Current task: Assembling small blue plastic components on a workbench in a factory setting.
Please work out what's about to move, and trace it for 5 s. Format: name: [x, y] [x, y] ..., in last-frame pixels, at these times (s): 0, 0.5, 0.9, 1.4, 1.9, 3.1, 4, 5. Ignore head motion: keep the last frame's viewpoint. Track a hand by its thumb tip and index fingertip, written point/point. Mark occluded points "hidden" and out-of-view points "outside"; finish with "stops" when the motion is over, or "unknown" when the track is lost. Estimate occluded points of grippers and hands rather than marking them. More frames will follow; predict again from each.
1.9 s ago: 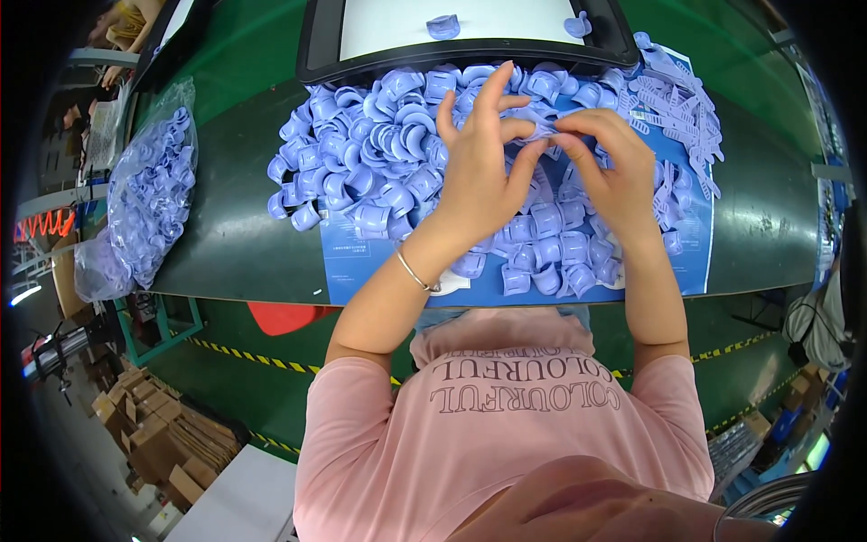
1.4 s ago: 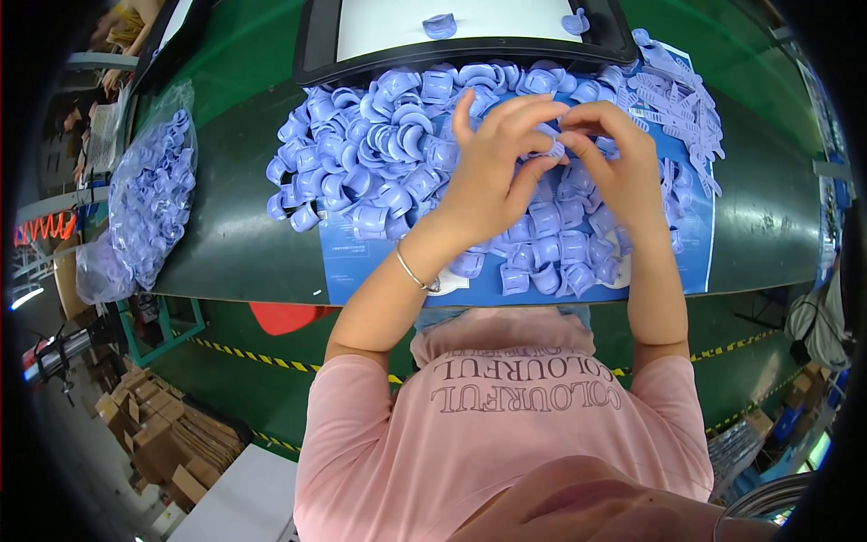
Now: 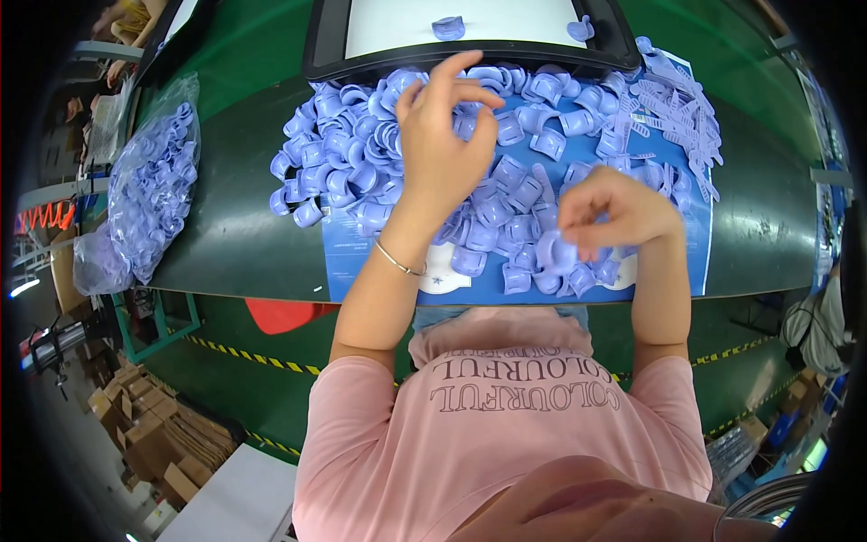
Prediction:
curved blue plastic piece: hidden hidden [519, 118] [512, 110] [534, 124] [538, 134] stops
slotted blue plastic strap: hidden hidden [556, 162] [568, 158] [569, 133] [553, 140] [558, 128] [552, 128]
left hand: [491, 114]/[477, 58] [493, 143]/[512, 131] [513, 131]/[518, 116] [514, 120]/[502, 98] [532, 135]/[524, 111] [541, 146]/[540, 126] [538, 146]/[539, 121] [540, 139]/[538, 135]
right hand: [563, 223]/[562, 221] [553, 195]/[552, 170] [561, 180]/[557, 164] [575, 167]/[571, 147] [584, 128]/[594, 108] [560, 135]/[554, 151] [568, 125]/[559, 143] [553, 137]/[554, 125]

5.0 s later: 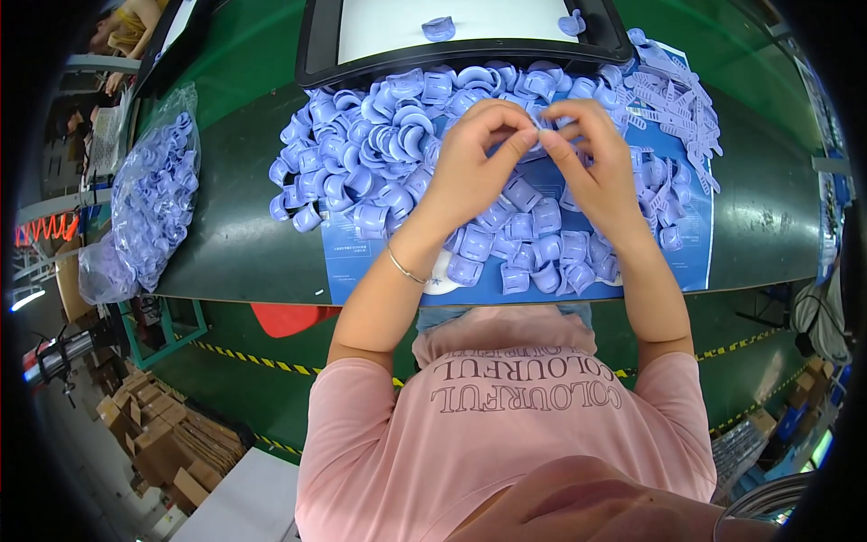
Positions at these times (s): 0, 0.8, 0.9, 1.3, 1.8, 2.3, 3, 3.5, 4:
curved blue plastic piece: [534, 133] [551, 134] [551, 134] [550, 142] [538, 132] [534, 129] [541, 135] [556, 154] [552, 145]
slotted blue plastic strap: [546, 126] [577, 115] [577, 115] [569, 116] [545, 118] [541, 124] [555, 119] [570, 126] [555, 133]
left hand: [534, 137]/[532, 133] [547, 151]/[546, 107] [545, 151]/[546, 108] [550, 156]/[551, 119] [542, 152]/[541, 120] [530, 140]/[537, 112] [543, 147]/[545, 111] [553, 163]/[564, 143] [539, 141]/[535, 99]
right hand: [547, 135]/[548, 123] [575, 123]/[580, 119] [576, 121]/[582, 118] [565, 123]/[575, 118] [553, 136]/[558, 115] [550, 146]/[555, 136] [567, 130]/[570, 114] [574, 124]/[567, 117] [568, 133]/[569, 123]

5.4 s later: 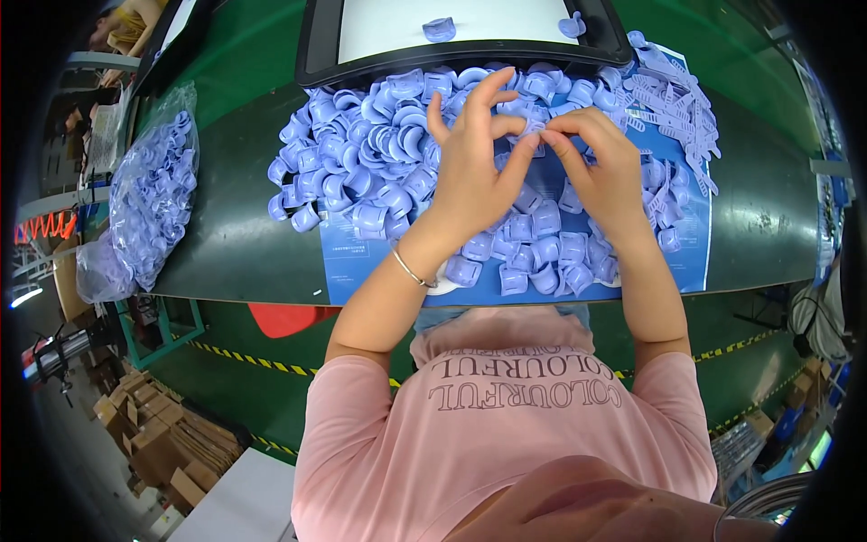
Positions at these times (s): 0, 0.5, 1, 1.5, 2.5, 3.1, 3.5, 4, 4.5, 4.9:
curved blue plastic piece: [534, 131] [547, 145] [539, 132] [537, 161] hidden hidden hidden hidden hidden hidden
slotted blue plastic strap: [539, 125] [549, 137] [536, 129] [533, 159] hidden hidden hidden hidden hidden hidden
pile of assembled blue plastic clips: [534, 243] [534, 243] [534, 243] [534, 243] [585, 193] [578, 154] stops
curved blue plastic piece: hidden hidden hidden hidden hidden hidden hidden [527, 98] [519, 122] [526, 124]
slotted blue plastic strap: hidden hidden hidden hidden hidden hidden [664, 112] [582, 105] [589, 114] [579, 131]
left hand: [531, 146]/[509, 77] [542, 154]/[551, 112] [526, 127]/[505, 75] [495, 122]/[485, 66] [548, 203]/[569, 178] [562, 247]/[571, 231] [546, 175]/[552, 163] [528, 125]/[514, 86] [522, 131]/[506, 90] [531, 133]/[521, 106]
right hand: [551, 137]/[554, 131] [561, 134]/[567, 129] [529, 163]/[535, 107] [535, 185]/[527, 139] [591, 235]/[609, 159] [671, 114]/[669, 94] [673, 118]/[673, 106] [594, 98]/[592, 85] [592, 96]/[575, 86] [569, 122]/[565, 92]

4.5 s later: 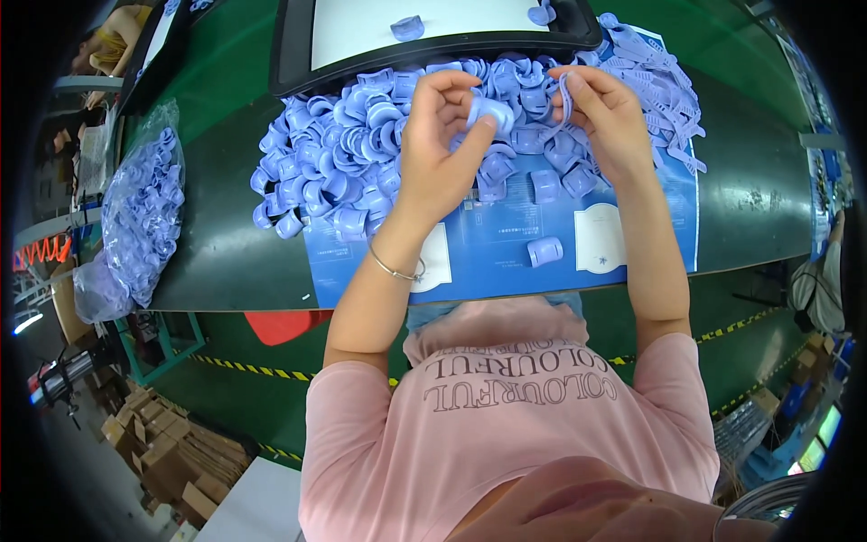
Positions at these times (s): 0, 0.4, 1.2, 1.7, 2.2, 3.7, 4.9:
curved blue plastic piece: [490, 115] [498, 117] [496, 110] [508, 117] [508, 119] [524, 125] [510, 115]
slotted blue plastic strap: [564, 102] [555, 119] [546, 110] [538, 134] [538, 131] [554, 112] [516, 104]
left hand: [494, 124]/[475, 84] [505, 125]/[493, 99] [500, 121]/[491, 100] [512, 131]/[504, 107] [512, 131]/[504, 112] [527, 139]/[516, 101] [513, 132]/[511, 100]
right hand: [565, 83]/[547, 74] [543, 111]/[538, 81] [542, 122]/[541, 120] [533, 117]/[529, 128] [535, 112]/[531, 129] [546, 121]/[553, 111] [529, 132]/[527, 114]

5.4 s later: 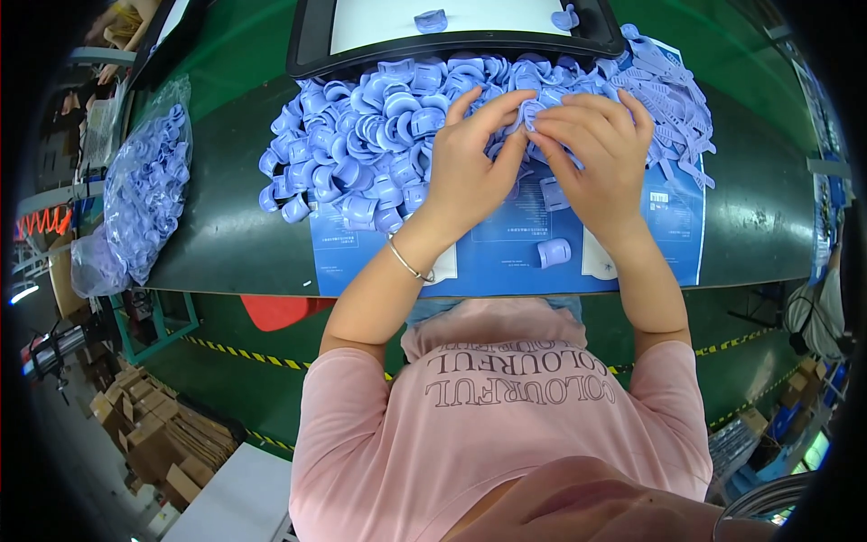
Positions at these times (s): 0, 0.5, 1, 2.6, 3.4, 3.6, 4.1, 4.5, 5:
curved blue plastic piece: [528, 117] [529, 115] [547, 135] [543, 129] [534, 133] [533, 127] [547, 137] [534, 125] [548, 221]
slotted blue plastic strap: [534, 110] [535, 110] [557, 120] [553, 123] [541, 123] [540, 121] [551, 132] [533, 122] [551, 218]
left hand: [524, 130]/[533, 99] [527, 129]/[536, 94] [546, 142]/[552, 103] [546, 155]/[545, 122] [534, 142]/[525, 88] [535, 135]/[515, 74] [545, 152]/[555, 108] [527, 125]/[495, 58] [499, 110]/[488, 63]
right hand: [540, 136]/[544, 126] [545, 130]/[551, 118] [554, 129]/[553, 118] [559, 119]/[565, 115] [550, 121]/[556, 117] [556, 121]/[557, 114] [555, 120]/[558, 105] [527, 158]/[530, 99] [554, 248]/[533, 214]

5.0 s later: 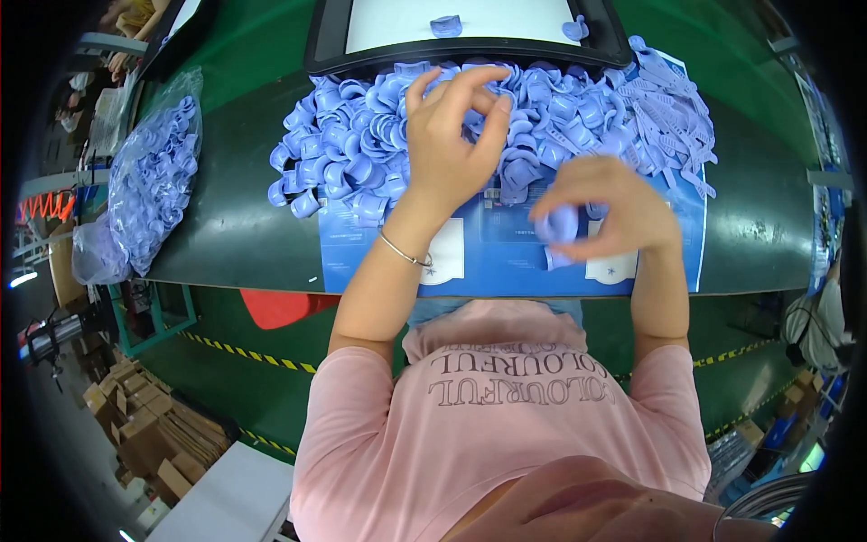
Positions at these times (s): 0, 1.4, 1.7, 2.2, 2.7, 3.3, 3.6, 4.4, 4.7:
curved blue plastic piece: hidden [528, 106] [509, 100] [511, 98] [531, 115] [536, 122] stops
slotted blue plastic strap: hidden [576, 128] [556, 145] [591, 79] [569, 141] [550, 136] [552, 136] [550, 134] [543, 132]
left hand: [512, 114]/[504, 68] [521, 117]/[519, 96] [502, 102]/[507, 86] [510, 102]/[506, 85] [530, 128]/[528, 105] [533, 136]/[536, 114] [533, 140]/[537, 119] [530, 143]/[533, 120] [526, 129]/[531, 125]
right hand: [562, 250]/[542, 216] [560, 145]/[561, 112] [556, 161]/[541, 137] [574, 70]/[558, 55] [572, 119]/[555, 108] [555, 133]/[539, 161] [558, 135]/[542, 159] [556, 135]/[547, 160] [549, 143]/[544, 147]

